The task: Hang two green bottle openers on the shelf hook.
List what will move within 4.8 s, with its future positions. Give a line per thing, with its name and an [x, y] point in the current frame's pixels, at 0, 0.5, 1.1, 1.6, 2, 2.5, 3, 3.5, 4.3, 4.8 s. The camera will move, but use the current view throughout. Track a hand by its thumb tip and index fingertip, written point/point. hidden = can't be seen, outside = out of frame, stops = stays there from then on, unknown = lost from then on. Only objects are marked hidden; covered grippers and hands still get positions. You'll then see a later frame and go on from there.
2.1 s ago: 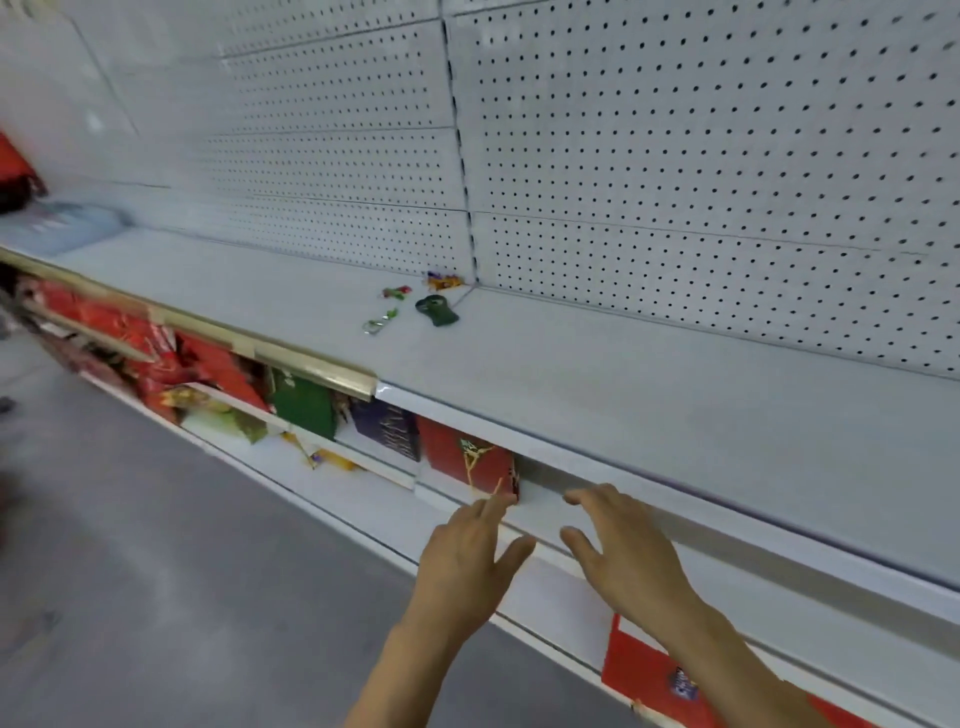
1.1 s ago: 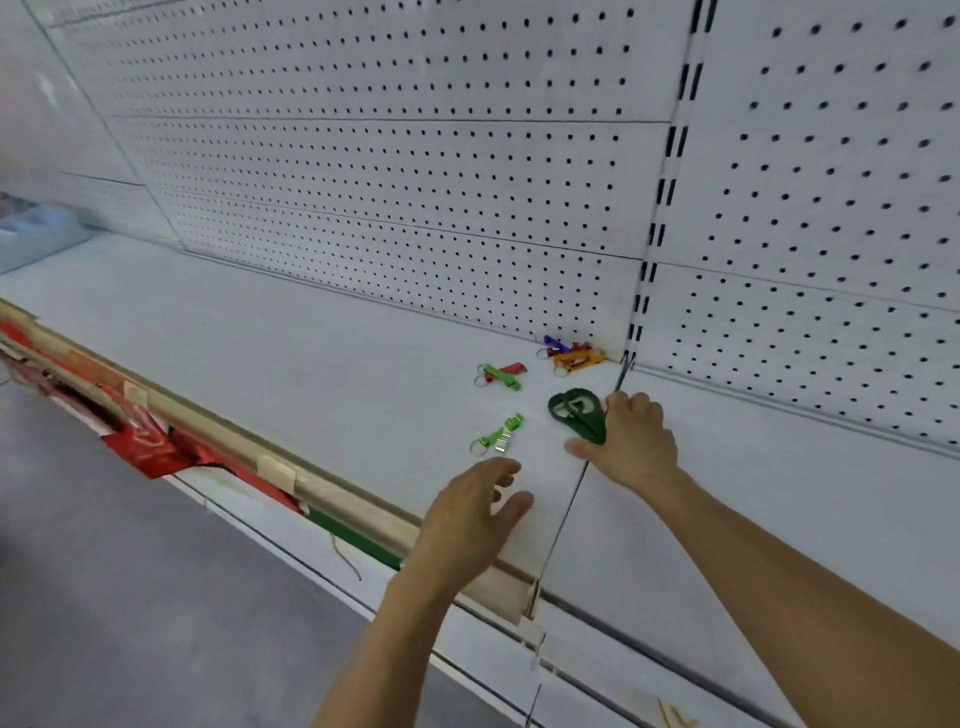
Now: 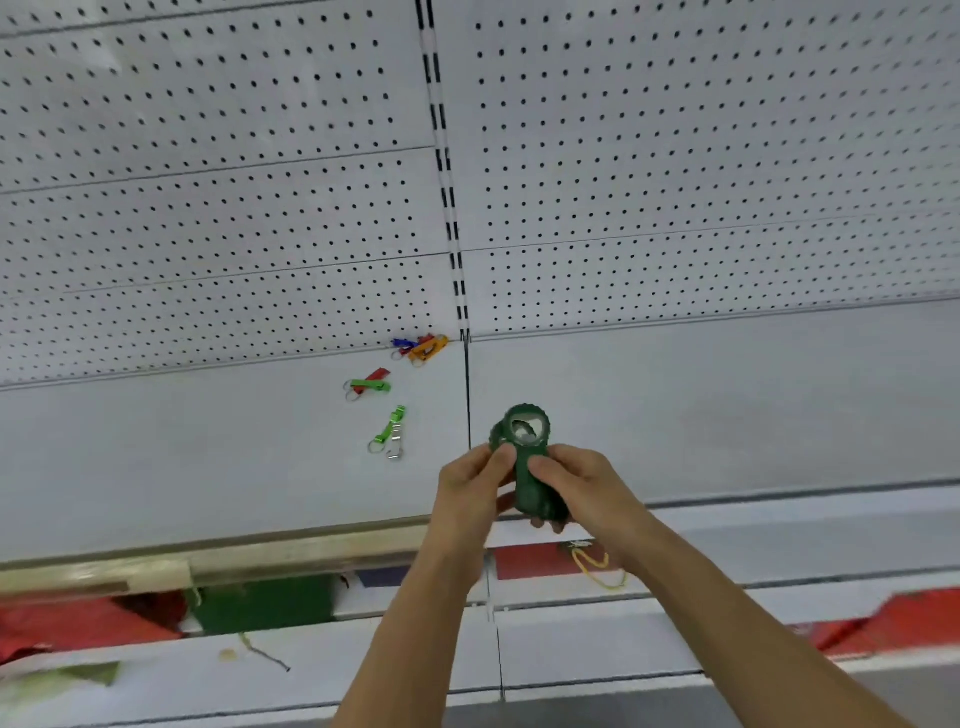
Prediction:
dark green bottle opener: [533, 459] [875, 492] outside outside outside outside outside outside hidden hidden
dark green bottle opener: [516, 459] [805, 488] outside outside outside outside outside outside outside outside
left hand: [506, 449]/[531, 453] [797, 464]/[803, 472] outside outside outside outside outside outside outside outside
right hand: [532, 460]/[523, 474] [862, 495]/[881, 504] outside outside outside outside outside outside outside outside

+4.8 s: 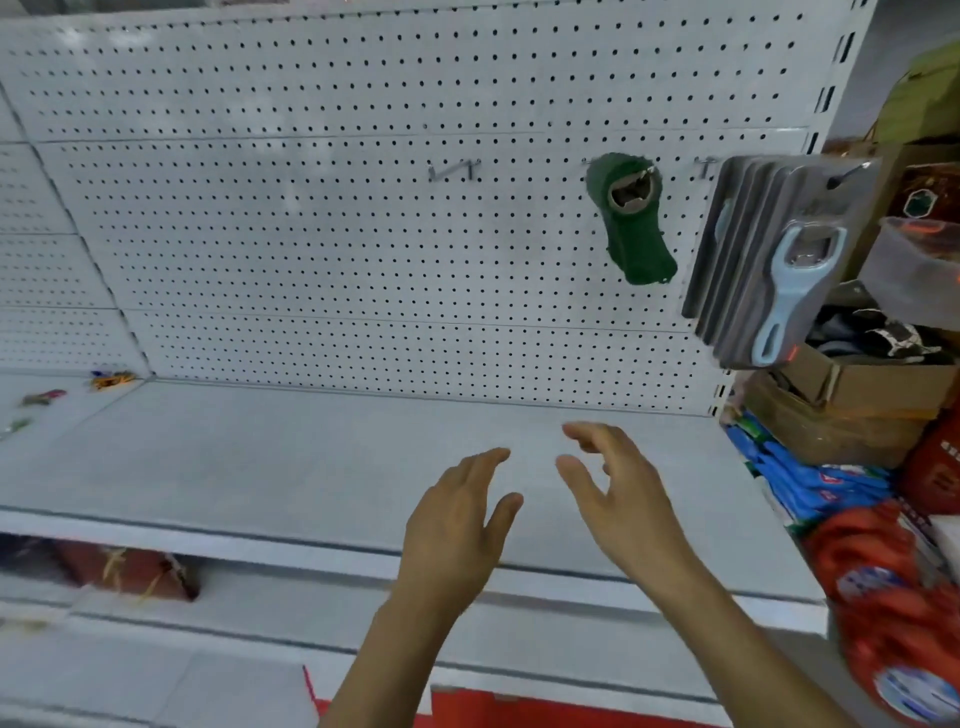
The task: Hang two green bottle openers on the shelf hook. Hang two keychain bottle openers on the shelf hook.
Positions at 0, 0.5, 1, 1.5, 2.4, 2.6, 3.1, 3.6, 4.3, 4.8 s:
silver keychain bottle opener: hidden outside outside outside hidden hidden hidden outside outside [50, 572]
green keychain bottle opener: hidden [4, 434] [4, 434] [4, 434] [5, 432] outside outside outside outside [83, 518]
left hand: [519, 487]/[507, 439] [302, 618]/[290, 565] outside outside outside outside outside outside outside [64, 541]/[73, 555]
right hand: [563, 455]/[560, 425] [328, 610]/[334, 567] outside/[2, 579] outside outside outside outside outside [10, 461]/outside [70, 576]/[67, 560]

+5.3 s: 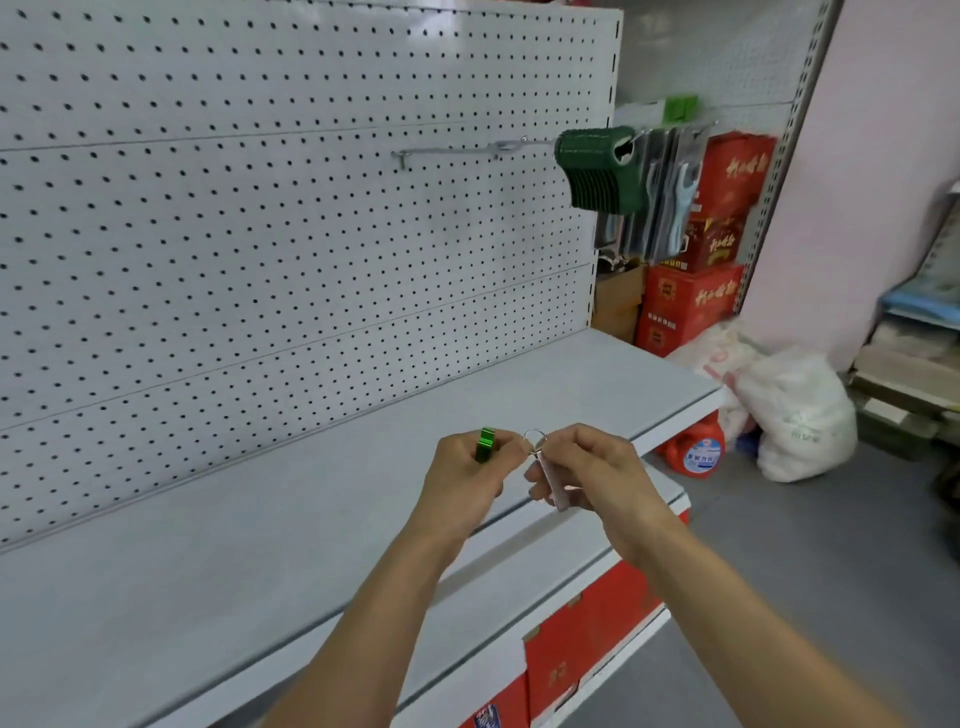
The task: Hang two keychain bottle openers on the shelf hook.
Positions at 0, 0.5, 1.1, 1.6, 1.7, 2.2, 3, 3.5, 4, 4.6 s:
silver keychain bottle opener: [554, 480] [559, 291] [535, 183] [500, 186] [498, 188] [502, 177] stops
green keychain bottle opener: [485, 446] [495, 268] [464, 237] [445, 221] [442, 222] [459, 238] [519, 213] [529, 165] [514, 187] [513, 187]
left hand: [525, 445]/[526, 463] [529, 269]/[535, 276] [472, 237]/[486, 241] [443, 209]/[484, 219] [439, 210]/[481, 217] [457, 224]/[484, 219] [503, 229]/[509, 232] [518, 194]/[525, 192] [514, 216]/[510, 199] [534, 276]/[508, 253]
right hand: [545, 446]/[536, 455] [543, 262]/[543, 269] [526, 151]/[522, 156] [494, 160]/[493, 163] [493, 159]/[492, 164] [491, 259]/[485, 247] [532, 201]/[533, 199] [532, 127]/[527, 125] [506, 142]/[496, 146] [543, 243]/[527, 222]

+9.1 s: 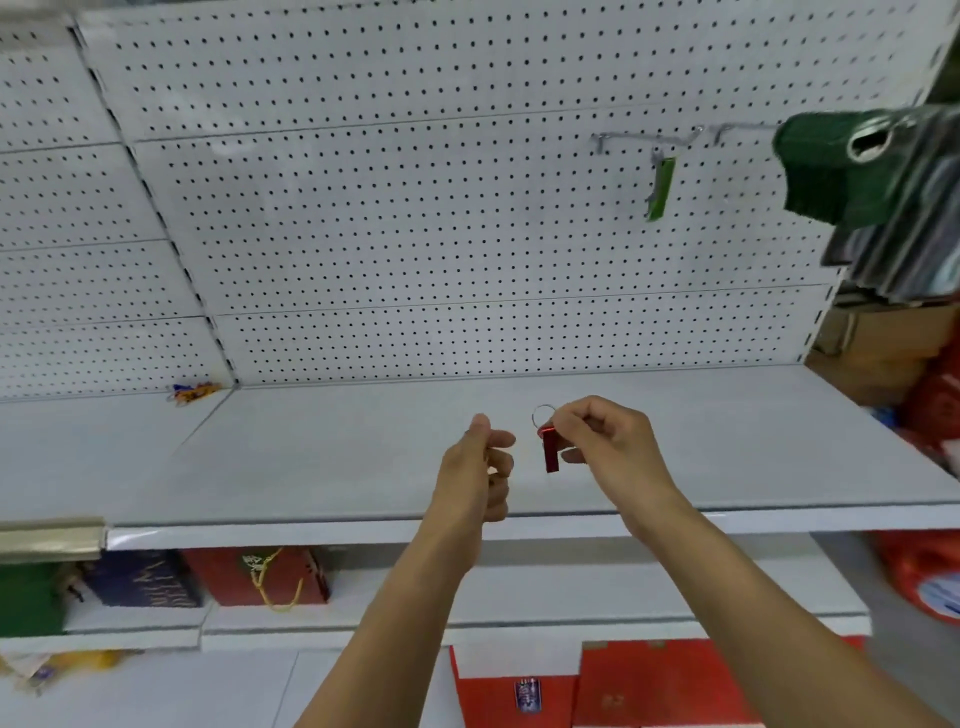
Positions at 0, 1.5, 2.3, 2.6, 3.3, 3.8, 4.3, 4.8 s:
red keychain bottle opener: [550, 449] [672, 193] stops
green keychain bottle opener: hidden [587, 277] [614, 282] [650, 251] [685, 188] stops
left hand: [480, 417]/[515, 442] [592, 225]/[621, 227] [619, 265]/[645, 232] [657, 258]/[661, 206] [669, 298]/[667, 267] [635, 350]/[615, 321] [499, 553]/[469, 526] [221, 594]/[222, 571]
right hand: [559, 418]/[552, 428] [699, 157]/[695, 161] [643, 248]/[636, 252] [677, 223]/[669, 229] [712, 137]/[699, 147] [680, 270]/[674, 255] [533, 535]/[521, 504] [278, 569]/[284, 544]

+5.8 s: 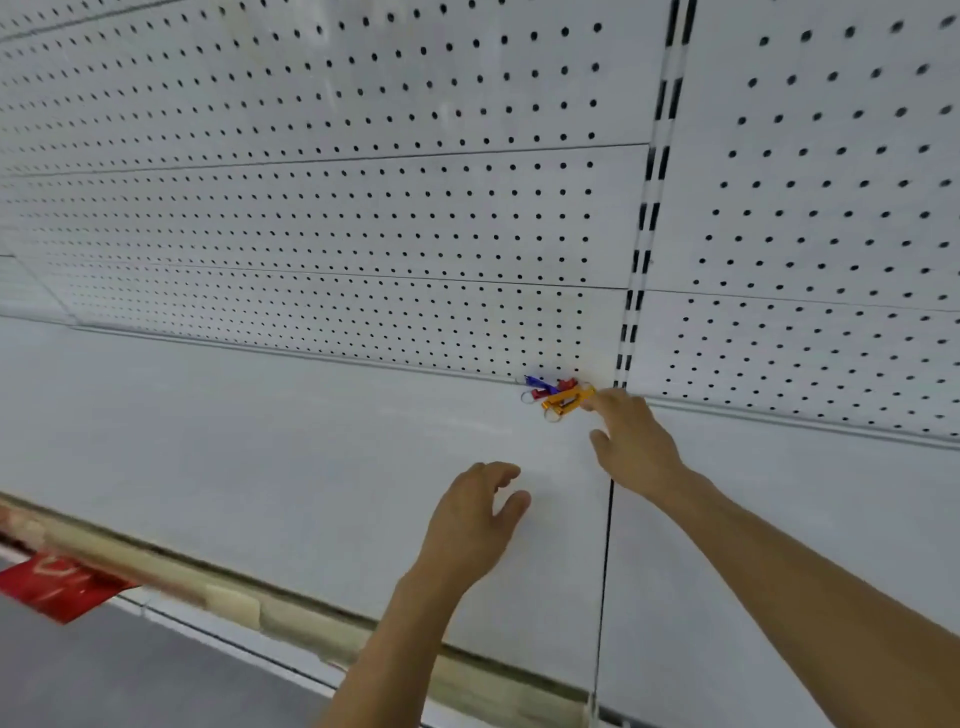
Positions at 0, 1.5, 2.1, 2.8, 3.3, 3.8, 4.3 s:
orange keychain bottle opener: [571, 402] [525, 468] [945, 708] hidden hidden hidden hidden
orange keychain bottle opener: [562, 398] [513, 528] [695, 680] hidden hidden hidden hidden
left hand: [525, 485]/[519, 463] [499, 474]/[509, 481] [824, 662]/[843, 689] unknown
right hand: [598, 428]/[587, 401] [513, 466]/[508, 483] [925, 701]/[907, 707] unknown

